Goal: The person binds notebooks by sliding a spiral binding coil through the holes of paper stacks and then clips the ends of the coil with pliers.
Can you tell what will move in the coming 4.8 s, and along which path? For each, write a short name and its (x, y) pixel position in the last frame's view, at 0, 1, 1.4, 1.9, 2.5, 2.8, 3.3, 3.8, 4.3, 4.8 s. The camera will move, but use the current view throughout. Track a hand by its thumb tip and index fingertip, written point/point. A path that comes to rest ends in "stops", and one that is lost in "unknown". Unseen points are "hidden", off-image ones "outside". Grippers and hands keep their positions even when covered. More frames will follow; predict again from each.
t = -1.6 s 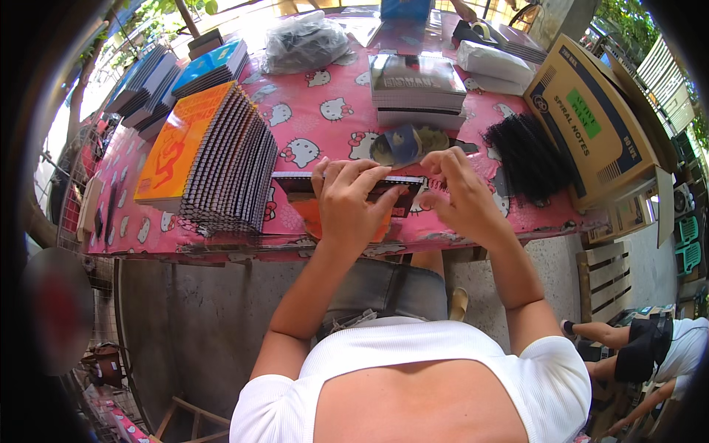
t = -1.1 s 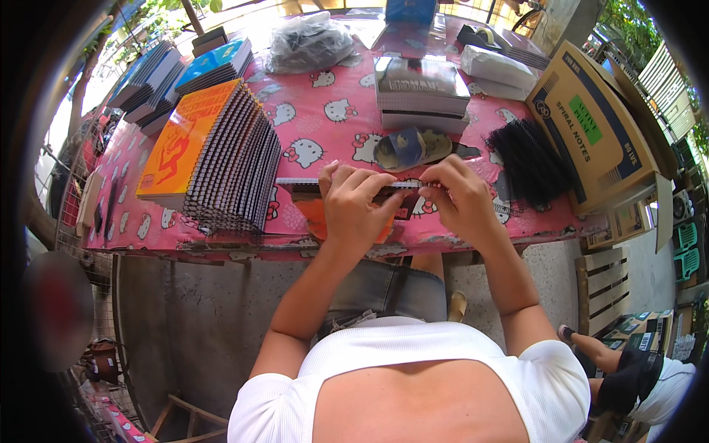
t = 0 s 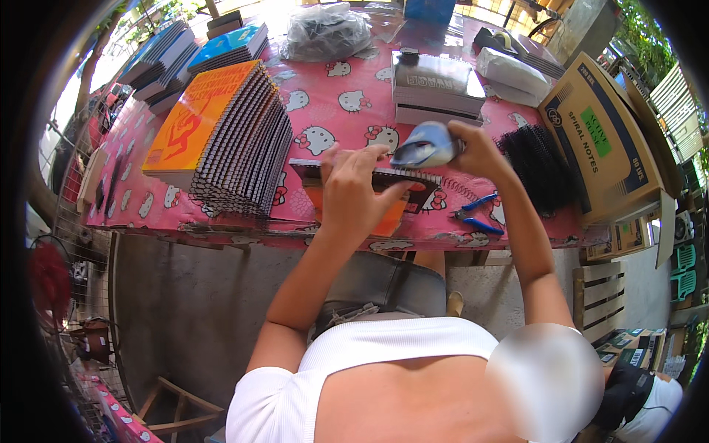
blue slide sandal: (427, 147) (353, 136) (341, 138) (415, 141) stops
blue-handled pliers: (474, 214) hidden hidden (468, 211) (405, 239) (442, 209) (465, 209) stops
black glossy notebook: (363, 183) (374, 181) (376, 178) (296, 167) (336, 178) (331, 154) (195, 119) stops
black glossy notebook: (436, 78) (436, 78) (436, 78) (436, 78) (436, 78) (436, 78) (436, 78) (443, 58) (370, 170) (369, 171)
black spiral coil: (430, 179) (388, 168) (382, 169) (318, 138) (387, 178) (347, 137) (159, 114) (159, 114) hidden hidden
left hand: (407, 186)/(389, 166) (319, 163)/(302, 147) (309, 172)/(298, 150) (298, 164)/(256, 164) (379, 224)/(375, 215) (315, 169)/(299, 184) (143, 144)/(140, 151) (132, 175)/(91, 184) (321, 180)/(303, 152) (347, 188)/(287, 147)
right hand: (449, 160)/(441, 130) (382, 146)/(364, 122) (375, 155)/(359, 132) (461, 212)/(464, 179) (399, 246)/(398, 229) (433, 214)/(436, 206) (484, 81)/(495, 87) (484, 76)/(500, 75) (412, 205)/(415, 182) (488, 154)/(494, 145)

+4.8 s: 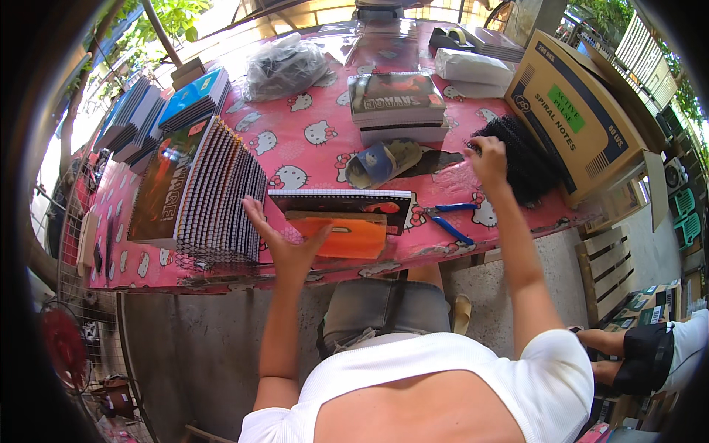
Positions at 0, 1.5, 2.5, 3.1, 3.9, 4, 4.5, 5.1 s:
blue slide sandal: (383, 162) (383, 162) (398, 170) (371, 163) (363, 161) (378, 167) stops
blue-handled pliers: (446, 218) (446, 218) (446, 218) (446, 218) (446, 218) (446, 218) (434, 218) (411, 246)
black glossy notebook: (341, 204) (332, 208) (339, 207) (363, 210) (358, 210) (357, 212) (312, 210) (311, 213)
black spiral coil: (471, 155) (425, 205) (409, 198) (366, 197) (361, 198) (360, 198) (363, 205) (361, 210)
left hand: (324, 225)/(260, 196) (386, 211)/(375, 199) (387, 210)/(366, 192) (338, 200)/(312, 186) (301, 201)/(292, 190) (302, 196)/(293, 189) (363, 249)/(359, 238) (358, 247)/(354, 244)
right hand: (460, 158)/(465, 148) (411, 201)/(407, 193) (423, 179)/(415, 155) (382, 184)/(362, 155) (392, 172)/(383, 140) (409, 184)/(407, 152) (434, 227)/(441, 205) (418, 248)/(418, 236)

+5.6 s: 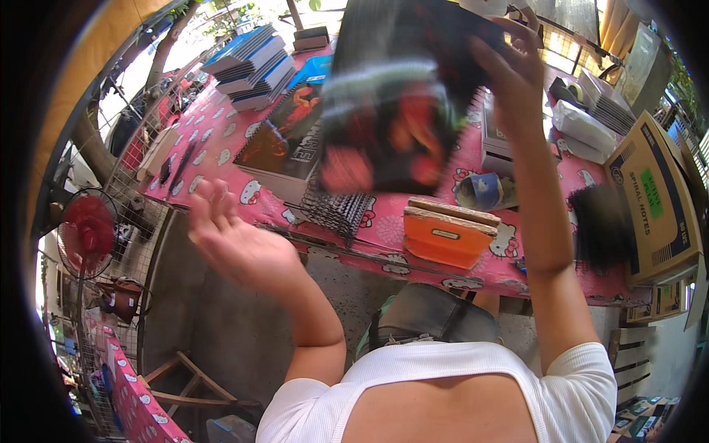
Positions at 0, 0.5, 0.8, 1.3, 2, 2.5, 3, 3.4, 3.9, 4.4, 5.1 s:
blue slide sandal: (487, 192) (487, 192) (487, 192) (487, 192) (487, 192) (487, 192) (487, 192) (487, 192) (487, 192) (535, 193) (539, 193)
black glossy notebook: (399, 94) (309, 125) stops
black glossy notebook: (496, 127) (496, 127) (531, 127) (499, 170) (462, 211) (463, 211) (466, 213) (460, 212) stops
black spiral coil: (332, 89) (268, 114) (268, 114) hidden hidden hidden hidden hidden hidden hidden hidden
black spiral coil: hidden hidden hidden hidden hidden (558, 199) (545, 225) (534, 234) (528, 243) (520, 231) (512, 219)
left hand: (219, 217)/(219, 179) (202, 152)/(227, 150) (199, 307)/(189, 251) (430, 162)/(426, 149) (495, 233)/(499, 190) (499, 221)/(497, 213) (502, 223)/(499, 212) (495, 225)/(489, 210) (493, 237)/(488, 222) (495, 229)/(483, 215) (493, 224)/(481, 210)
right hand: (456, 55)/(460, 35) (370, 85)/(385, 71) (547, 143)/(561, 141) (517, 217)/(521, 202) (528, 226)/(530, 220) (553, 210)/(550, 191) (522, 229)/(522, 219) (513, 233)/(520, 216) (511, 203)/(514, 177) (539, 219)/(535, 190) (524, 221)/(519, 190)

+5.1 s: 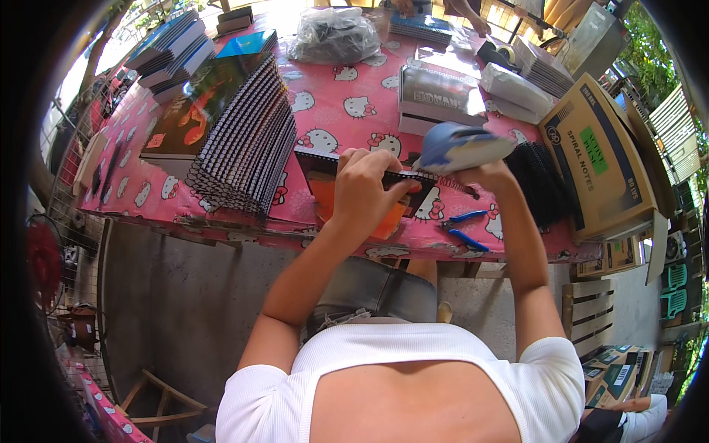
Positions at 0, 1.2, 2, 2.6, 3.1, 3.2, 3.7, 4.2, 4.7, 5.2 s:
blue slide sandal: (463, 150) (434, 156) (434, 156) (434, 156) (434, 156) (434, 156) (434, 156) (434, 156) (434, 156) (463, 163)
blue-handled pliers: (462, 228) (445, 181) (440, 180) (469, 213) stops
black glossy notebook: (363, 177) (361, 172) (359, 173) (363, 167) (369, 164) (371, 165) (369, 168) (375, 178) stops
black spiral coil: (434, 179) (450, 157) (448, 156) (461, 173) (419, 142) (419, 142) (419, 142) (445, 177) (445, 182) (464, 200)
left hand: (411, 185)/(396, 171) (416, 162)/(409, 149) (419, 159)/(421, 141) (447, 183)/(447, 170) (387, 174)/(373, 136) (387, 178)/(375, 144) (385, 174)/(375, 144) (384, 177)/(376, 166) (406, 186)/(395, 173) (412, 194)/(397, 180)
right hand: (448, 181)/(441, 149) (437, 190)/(460, 176) (427, 183)/(445, 176) (448, 198)/(463, 169) outside outside (388, 11)/outside (438, 187)/(443, 175) (449, 169)/(449, 152) (449, 184)/(450, 152)

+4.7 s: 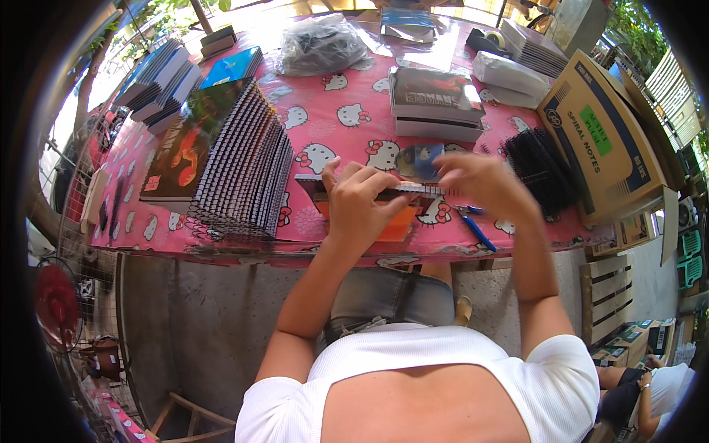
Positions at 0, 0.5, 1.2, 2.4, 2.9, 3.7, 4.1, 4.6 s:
blue slide sandal: (430, 162) (463, 162) (419, 181) (419, 181) (419, 181) (484, 152) (452, 148) (369, 149)
black glossy notebook: (368, 193) (373, 195) (371, 196) (368, 198) (369, 194) (374, 192) (379, 195) (387, 188)
black spiral coil: (443, 192) (467, 202) (487, 216) (431, 194) (426, 190) (434, 185) (443, 190) (407, 176)
left hand: (406, 196)/(393, 184) (413, 203)/(395, 191) (411, 193)/(394, 186) (405, 197)/(398, 191) (406, 196)/(400, 189) (398, 192)/(378, 178) (389, 196)/(367, 178) (358, 182)/(327, 162)
right hand: (447, 172)/(446, 154) (451, 184)/(448, 151) (450, 189)/(444, 159) (421, 194)/(423, 186) (416, 191)/(422, 186) (466, 164)/(464, 138) (437, 173)/(422, 152) (398, 164)/(377, 138)

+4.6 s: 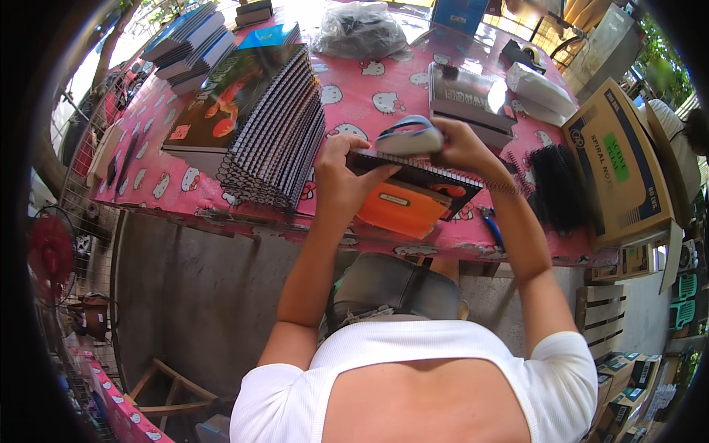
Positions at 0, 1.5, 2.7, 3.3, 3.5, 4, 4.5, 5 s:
blue slide sandal: (410, 137) (475, 168) stops
blue-handled pliers: (491, 225) (469, 241) (530, 221) stops
black glossy notebook: (415, 181) (389, 169) (229, 97) stops
black glossy notebook: (471, 91) (471, 91) (468, 96) (439, 145) (424, 164) (421, 186) (424, 178) (413, 184)
black spiral coil: (438, 171) (438, 181) (195, 93) hidden hidden hidden hidden hidden
black spiral coil: hidden hidden hidden hidden hidden hidden (524, 172) (510, 211)
left hand: (393, 168)/(364, 144) (429, 221)/(429, 211) (161, 130)/(155, 121) (368, 141)/(365, 118) (360, 155)/(357, 137) (390, 202)/(347, 163) (470, 198)/(485, 158) (467, 200)/(471, 191)
right hand: (431, 158)/(413, 129) (467, 253)/(473, 228) (495, 106)/(501, 118) (463, 198)/(468, 181) (457, 198)/(458, 184) (421, 241)/(448, 196) (535, 171)/(532, 164) (494, 207)/(493, 189)

